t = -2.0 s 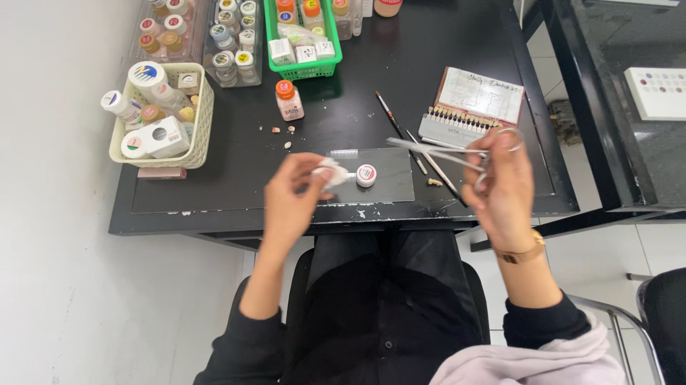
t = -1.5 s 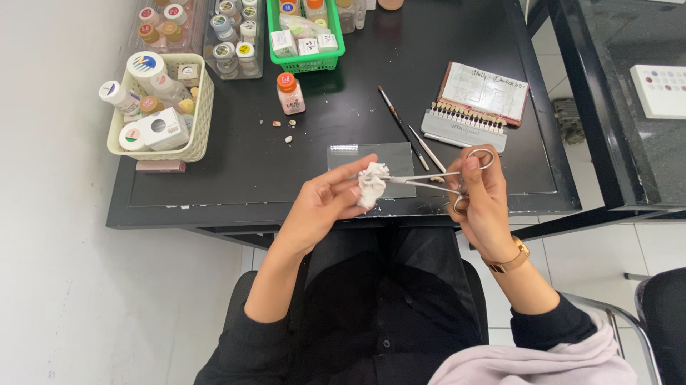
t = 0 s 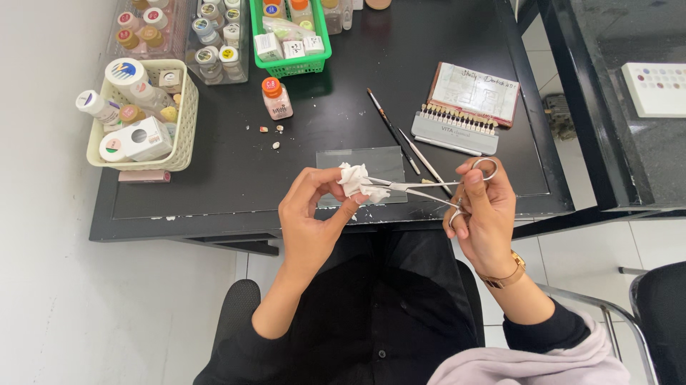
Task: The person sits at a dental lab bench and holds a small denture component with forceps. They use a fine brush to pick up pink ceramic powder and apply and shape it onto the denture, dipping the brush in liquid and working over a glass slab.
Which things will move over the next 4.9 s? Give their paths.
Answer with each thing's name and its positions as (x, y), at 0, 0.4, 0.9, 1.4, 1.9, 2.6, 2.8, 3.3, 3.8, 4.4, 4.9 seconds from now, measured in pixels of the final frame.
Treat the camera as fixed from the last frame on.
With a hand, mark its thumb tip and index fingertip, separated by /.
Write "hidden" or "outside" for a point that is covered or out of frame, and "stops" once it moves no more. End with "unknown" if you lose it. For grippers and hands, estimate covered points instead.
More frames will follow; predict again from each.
crumpled white tissue: (359, 183) (357, 185) (361, 192) (372, 206) (370, 208) (377, 211) (382, 221) (379, 222) (364, 210) (261, 180) (261, 180)
steel forceps: (429, 190) (427, 191) (429, 190) (428, 195) (431, 198) (446, 209) (448, 214) (447, 207) (452, 202) (451, 199) (363, 219)
left hand: (364, 196)/(348, 176) (363, 198)/(346, 179) (369, 203)/(352, 186) (370, 214)/(366, 199) (362, 215)/(368, 201) (383, 224)/(378, 195) (386, 224)/(387, 206) (377, 214)/(379, 201) (358, 207)/(360, 192) (267, 170)/(255, 156) (374, 210)/(406, 189)
right hand: (479, 172)/(463, 175) (475, 171)/(473, 173) (494, 168)/(484, 153) (476, 174)/(476, 154) (481, 171)/(480, 157) (540, 171)/(505, 191) (557, 173)/(512, 206) (542, 173)/(500, 175) (541, 184)/(536, 153) (564, 170)/(522, 204) (440, 200)/(420, 219)

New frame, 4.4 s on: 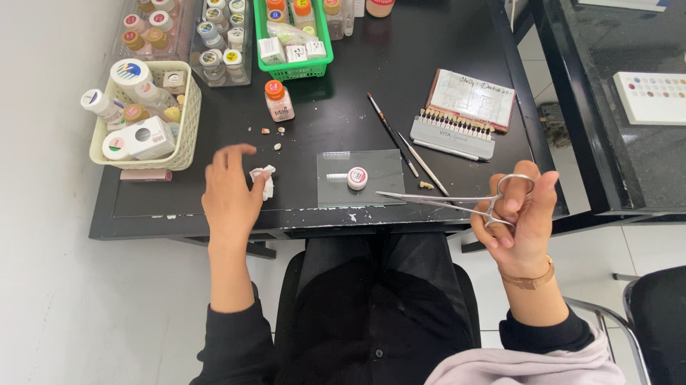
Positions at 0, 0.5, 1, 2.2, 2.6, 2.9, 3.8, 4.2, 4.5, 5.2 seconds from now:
steel forceps: (448, 201) (362, 219) (278, 172) (319, 185) (342, 193) (372, 207) (569, 134) (502, 220) (418, 229) (415, 239)
white-handled fine brush: (429, 169) (429, 169) (429, 169) (388, 143) (415, 157) (425, 161) stops
small ivory denture piece: (426, 185) (426, 185) (426, 185) (426, 185) (426, 185) hidden hidden (399, 197) (353, 206) (355, 224)
left hand: (267, 171)/(256, 157) (374, 210)/(405, 191) (289, 168)/(301, 200) (329, 180)/(326, 185) (341, 184)/(350, 197) (372, 207)/(383, 213) (420, 192)/(432, 170) (396, 199)/(408, 190) (346, 204)/(357, 195) (352, 218)/(361, 209)
right hand: (558, 173)/(517, 206) (437, 201)/(418, 220) (432, 192)/(434, 165) (367, 192)/(372, 158) (434, 166)/(423, 152) (422, 187)/(413, 172) (562, 210)/(525, 185) (490, 255)/(483, 215) (453, 264)/(440, 221) (445, 273)/(432, 228)

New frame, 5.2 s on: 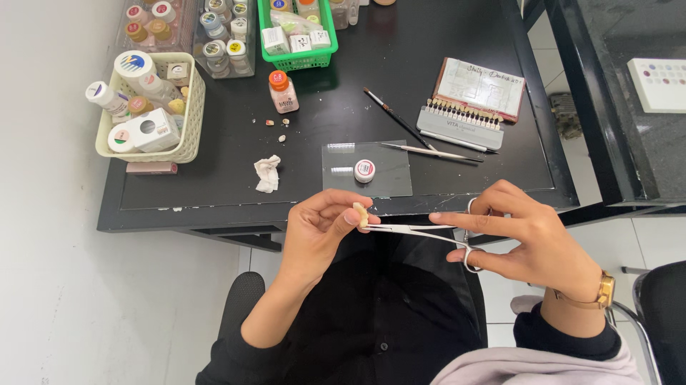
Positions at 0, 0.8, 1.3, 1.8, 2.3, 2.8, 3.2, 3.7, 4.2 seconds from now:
steel forceps: (421, 231) (414, 233) (372, 213) (331, 191) (346, 203) (351, 195) (349, 195) (360, 203) (370, 229)
small ivory denture piece: (361, 216) (358, 216) (334, 174) (336, 148) (356, 164) (363, 166) (361, 166) (373, 179) (365, 185)
small jar of pink ceramic powder: (363, 176) (363, 176) (363, 176) (363, 176) (374, 188) (380, 188) (372, 186) (370, 190) (366, 193)
small white jar lid: (364, 168) (364, 168) (364, 168) (364, 168) (374, 181) (386, 182) (379, 181) (381, 184) (375, 190)
left hand: (358, 210)/(367, 201) (357, 213)/(365, 204) (363, 198)/(379, 206) (340, 171)/(344, 186) (368, 195)/(368, 175) (384, 199)/(376, 178) (379, 196)/(363, 175) (383, 198)/(370, 178) (367, 196)/(366, 189)
right hand: (452, 265)/(438, 220) (449, 264)/(442, 225) (386, 250)/(388, 219) (397, 214)/(387, 196) (374, 198)/(371, 159) (383, 188)/(389, 178) (383, 190)/(379, 170) (387, 186)/(384, 179) (378, 199)/(374, 176)

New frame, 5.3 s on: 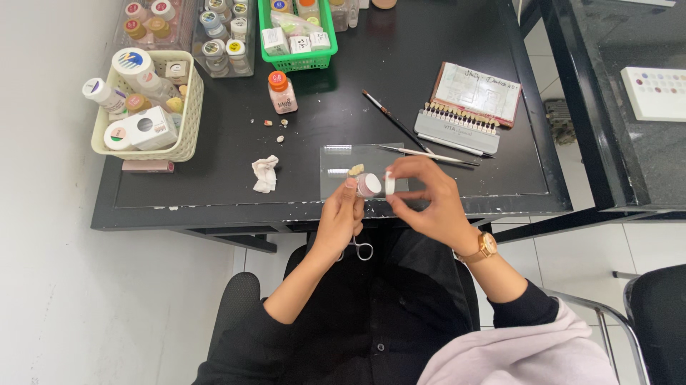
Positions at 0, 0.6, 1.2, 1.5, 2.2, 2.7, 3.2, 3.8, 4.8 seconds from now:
steel forceps: (355, 237) (352, 236) (358, 247) (357, 245) (333, 194) (337, 196) (337, 197) (338, 195) (365, 200)
small ivory denture piece: (356, 169) (358, 169) (377, 183) (372, 178) (340, 159) (346, 162) (347, 163) (348, 162) (379, 192)
small jar of pink ceramic powder: (368, 185) (371, 185) (387, 201) (383, 196) (361, 185) (361, 186) (362, 187) (362, 186) (362, 182)
small white jar lid: (389, 184) (396, 169) stops
left hand: (349, 179)/(370, 195) (354, 177)/(367, 199) (369, 190)/(387, 215) (364, 183)/(368, 213) (361, 200)/(352, 169) (363, 199)/(356, 178) (363, 198)/(357, 178) (363, 198)/(354, 177) (363, 208)/(365, 232)
right hand: (392, 196)/(391, 176) (388, 192)/(389, 172) (401, 180)/(397, 178) (403, 178)/(405, 170) (373, 168)/(369, 162) (377, 177)/(365, 169) (377, 191)/(364, 177) (381, 187)/(365, 171) (442, 156)/(444, 151)

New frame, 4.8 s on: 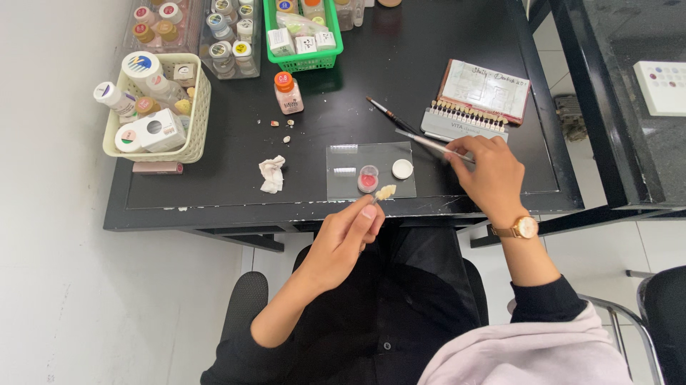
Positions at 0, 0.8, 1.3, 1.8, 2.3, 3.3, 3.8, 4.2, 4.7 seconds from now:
steel forceps: (372, 199) (373, 220) (370, 214) (377, 213) (378, 208) (383, 210) (385, 211) stops
white-handled fine brush: (442, 149) (510, 252) hidden hidden hidden (541, 117) (574, 100) (517, 137) (588, 151)
small ivory denture piece: (386, 191) (387, 203) (381, 198) (390, 198) (389, 193) (397, 195) (400, 192) (401, 197) (400, 199)
translucent plastic cup: hidden hidden hidden outside outside (487, 150) (479, 149) stops
left hand: (370, 208)/(372, 232) (370, 225)/(373, 252) (368, 217)/(390, 233) (374, 218)/(391, 239) (375, 214)/(391, 235) (380, 216)/(394, 237) (385, 217)/(397, 238) (387, 221)/(391, 245) (386, 224)/(396, 246)
right hand: (449, 154)/(452, 149) (540, 290)/(499, 265) (639, 171)/(671, 175) outside outside (483, 163)/(526, 147) (541, 144)/(549, 137) (520, 127)/(511, 141) (592, 133)/(575, 149)

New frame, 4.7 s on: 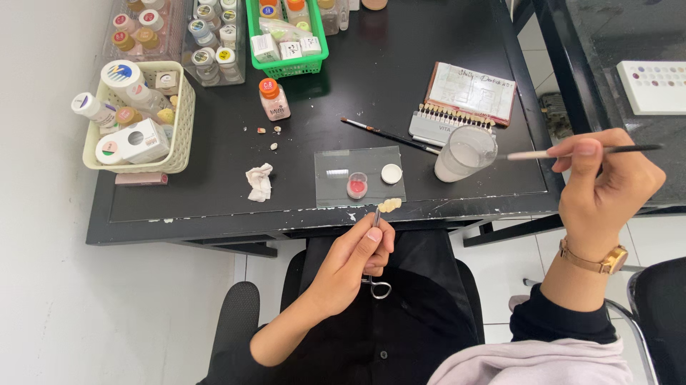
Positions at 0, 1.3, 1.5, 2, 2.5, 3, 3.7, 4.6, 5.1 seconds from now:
steel forceps: (376, 222) (376, 226) (377, 226) (377, 226) (376, 226) (377, 226) (378, 227) (223, 191) (232, 201)
white-handled fine brush: (573, 153) (501, 258) (502, 259) (502, 261) (502, 262) (508, 260) (514, 258) (319, 208) (306, 210)
small ivory denture piece: (389, 204) (390, 209) (391, 209) (390, 209) (390, 209) (391, 209) (392, 210) (236, 167) (249, 179)
left hand: (376, 230)/(386, 252) (377, 233)/(387, 256) (377, 233)/(387, 256) (376, 233)/(388, 256) (377, 234)/(387, 256) (379, 235)/(389, 253) (383, 236)/(388, 248) (227, 188)/(238, 189) (236, 199)/(243, 200)
right hand: (577, 135)/(561, 150) (538, 287)/(512, 253) (540, 290)/(512, 255) (539, 294)/(512, 258) (543, 299)/(510, 259) (552, 298)/(517, 259) (561, 293)/(522, 255) (332, 227)/(315, 206) (311, 227)/(296, 207)

